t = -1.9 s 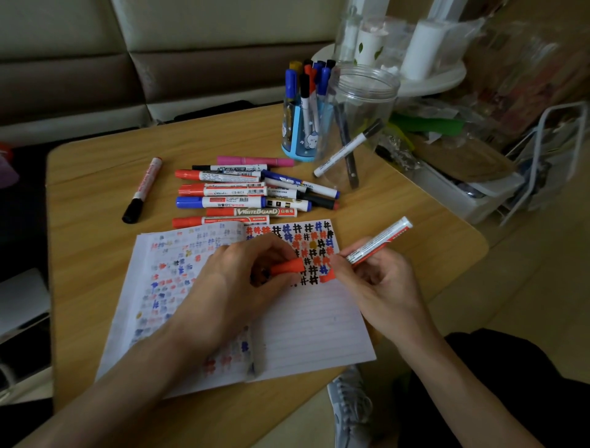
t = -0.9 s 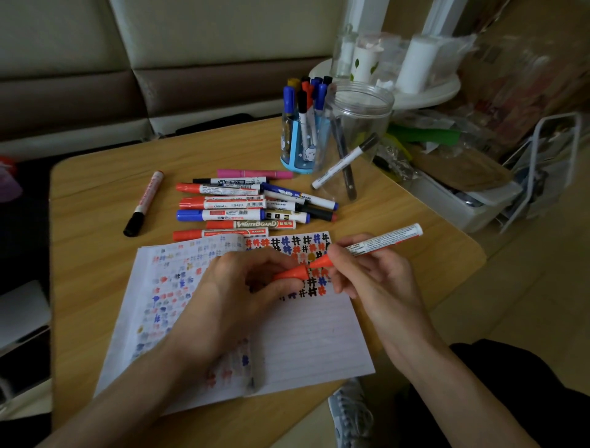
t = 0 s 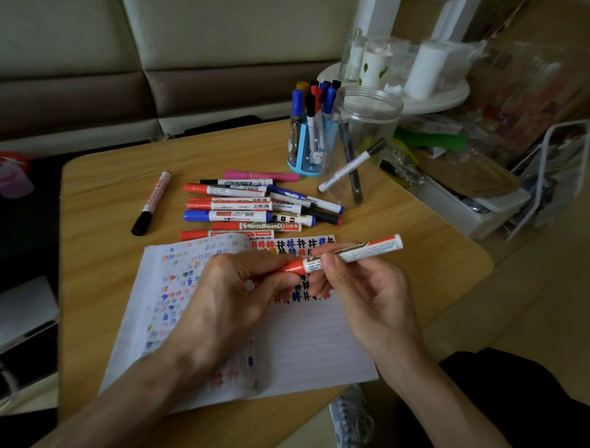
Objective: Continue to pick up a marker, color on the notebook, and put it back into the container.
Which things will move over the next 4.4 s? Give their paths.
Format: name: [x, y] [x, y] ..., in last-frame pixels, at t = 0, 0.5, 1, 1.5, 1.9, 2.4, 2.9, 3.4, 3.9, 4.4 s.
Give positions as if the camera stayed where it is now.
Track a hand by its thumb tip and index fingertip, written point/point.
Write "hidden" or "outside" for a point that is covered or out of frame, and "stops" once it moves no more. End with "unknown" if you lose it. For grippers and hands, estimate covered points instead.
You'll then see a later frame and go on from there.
red whiteboard marker: [339, 257] [320, 239] [316, 129] [355, 86] [346, 132] [332, 160] stops
white marker with black cap and red end: [152, 203] [152, 203] [152, 203] [152, 203] [152, 203] [152, 203] [154, 199] [213, 214] [314, 258] [414, 229]
left hand: [300, 275]/[311, 253] [288, 256]/[293, 243] [321, 84]/[315, 79] [370, 47]/[361, 46] [367, 92]/[359, 77] [302, 130]/[299, 105] [150, 216]/[124, 224] [193, 247]/[191, 254] [293, 286]/[298, 279] [270, 271]/[281, 275]
right hand: [329, 261]/[315, 256] [348, 238]/[346, 221] [353, 264]/[349, 247] [357, 257]/[354, 245] [353, 258]/[354, 243] [350, 257]/[351, 239] [334, 247]/[335, 233] [270, 247]/[269, 245] [302, 257]/[296, 272] [383, 233]/[373, 236]

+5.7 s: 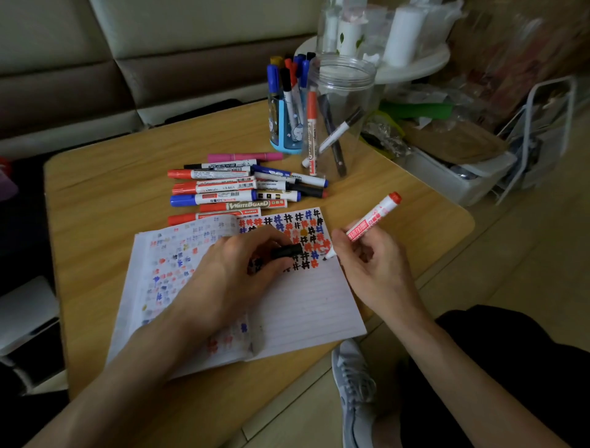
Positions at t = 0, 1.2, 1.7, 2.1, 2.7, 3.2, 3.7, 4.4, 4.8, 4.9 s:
white marker with black cap and red end: [361, 226] [360, 229] [336, 229] [333, 231] [388, 201] outside hidden hidden hidden hidden
left hand: [291, 260]/[292, 239] [290, 261]/[292, 238] [291, 253]/[290, 236] [283, 245]/[292, 227] [346, 246]/[346, 226] outside/[562, 250] [465, 270]/[458, 247] [218, 256]/[219, 230] [213, 257]/[215, 228] [211, 257]/[214, 228]
right hand: [334, 235]/[335, 247] [332, 238]/[336, 249] [317, 238]/[314, 232] [327, 227]/[313, 230] [381, 194]/[372, 208] [587, 261]/[583, 271] [539, 254]/[538, 248] [266, 208]/[268, 200] [241, 215]/[245, 204] [243, 213]/[247, 204]

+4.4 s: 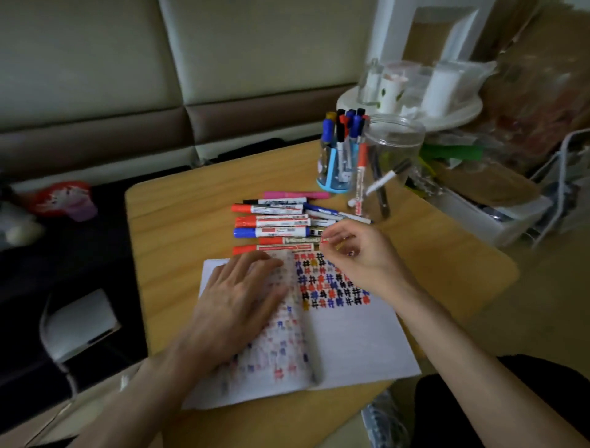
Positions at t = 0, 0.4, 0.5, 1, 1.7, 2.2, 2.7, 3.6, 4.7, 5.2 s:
red whiteboard marker: [275, 248] [275, 248] [271, 249] [272, 248] [277, 244] [292, 246] [342, 258] [372, 260] [383, 259] [373, 258]
left hand: [283, 288]/[279, 264] [279, 289]/[276, 261] [278, 289]/[275, 261] [276, 296]/[273, 261] [276, 301]/[272, 259] [278, 282]/[271, 259] [318, 266]/[315, 260] [346, 273]/[352, 262] [356, 274]/[356, 283] [357, 285]/[354, 287]
right hand: [322, 246]/[323, 239] [295, 250]/[299, 240] [297, 248]/[301, 240] [294, 251]/[301, 241] [300, 253]/[303, 241] [319, 249]/[319, 241] [383, 243]/[375, 238] [366, 258]/[353, 268] [361, 258]/[356, 275] [360, 259]/[353, 267]

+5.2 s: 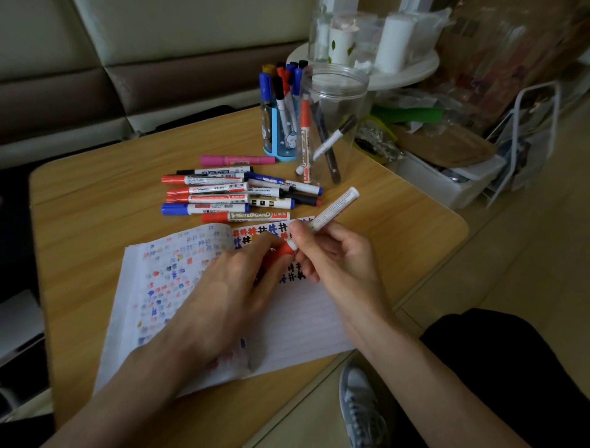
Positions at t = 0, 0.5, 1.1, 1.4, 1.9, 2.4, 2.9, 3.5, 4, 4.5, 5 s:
red whiteboard marker: [311, 227] [356, 209] [364, 234] [360, 237] [360, 239] [356, 240] [363, 233] [310, 244] [312, 236] [361, 218] outside
left hand: [292, 258]/[292, 261] [257, 244]/[262, 261] [265, 260]/[266, 252] [265, 257]/[264, 253] [265, 261]/[266, 253] [270, 262]/[268, 252] [276, 266]/[276, 242] [283, 263]/[278, 254] [284, 255]/[285, 237] [342, 265]/[334, 230] [508, 276]/[490, 231]
right hand: [296, 229]/[292, 238] [335, 206]/[330, 216] [339, 241]/[338, 249] [333, 244]/[334, 251] [334, 245]/[335, 249] [330, 247]/[331, 254] [337, 238]/[335, 242] [306, 249]/[297, 245] [310, 235]/[298, 238] [358, 220]/[353, 217] [571, 258]/[579, 276]

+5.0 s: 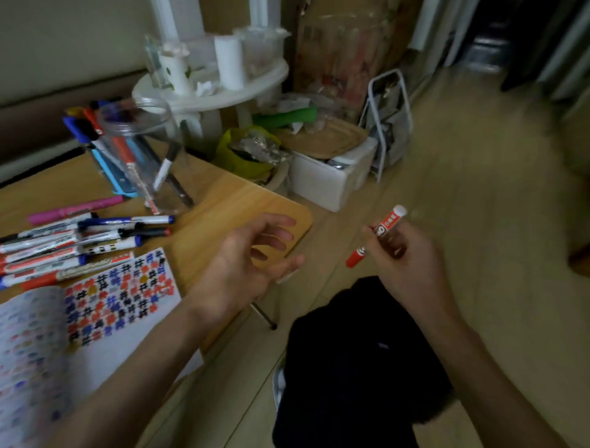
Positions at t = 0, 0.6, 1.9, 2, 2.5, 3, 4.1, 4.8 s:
red whiteboard marker: [80, 272] [80, 272] [70, 265] [68, 274] [102, 262] [103, 262] [166, 265] [188, 257]
left hand: [300, 260]/[290, 224] [198, 280]/[203, 252] [20, 309]/outside [17, 304]/[2, 271] [67, 304]/[75, 286] [64, 302]/[80, 288] [50, 321]/[72, 294] [103, 297]/[114, 279]
right hand: [358, 228]/[364, 241] [315, 225]/[320, 222] [104, 252]/[103, 244] [103, 254]/[101, 248] [92, 269]/[99, 279] [96, 270]/[94, 274] [152, 268]/[155, 281] [168, 272]/[168, 271]

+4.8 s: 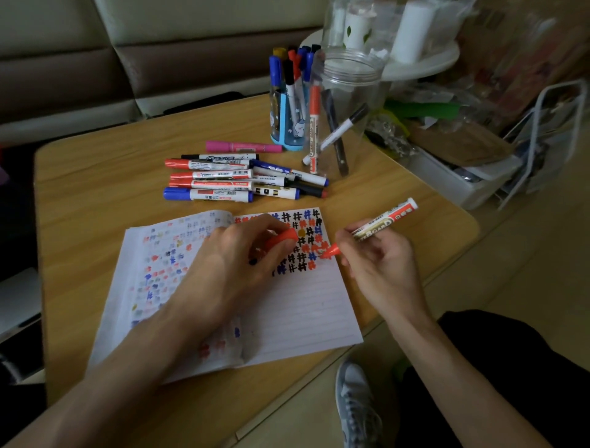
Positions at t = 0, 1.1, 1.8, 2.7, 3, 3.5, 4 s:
red whiteboard marker: [369, 229] [361, 233] [371, 224] [331, 226] [330, 220] [319, 164] [328, 14]
left hand: [296, 241]/[297, 226] [296, 245]/[297, 229] [297, 258]/[302, 235] [285, 245]/[292, 222] [295, 247]/[303, 230] [303, 170]/[301, 160] outside
right hand: [338, 236]/[340, 235] [329, 245]/[333, 248] [340, 231]/[340, 226] [320, 230]/[307, 227] [327, 221]/[312, 220] [353, 157]/[356, 143] [356, 133]/[382, 109]

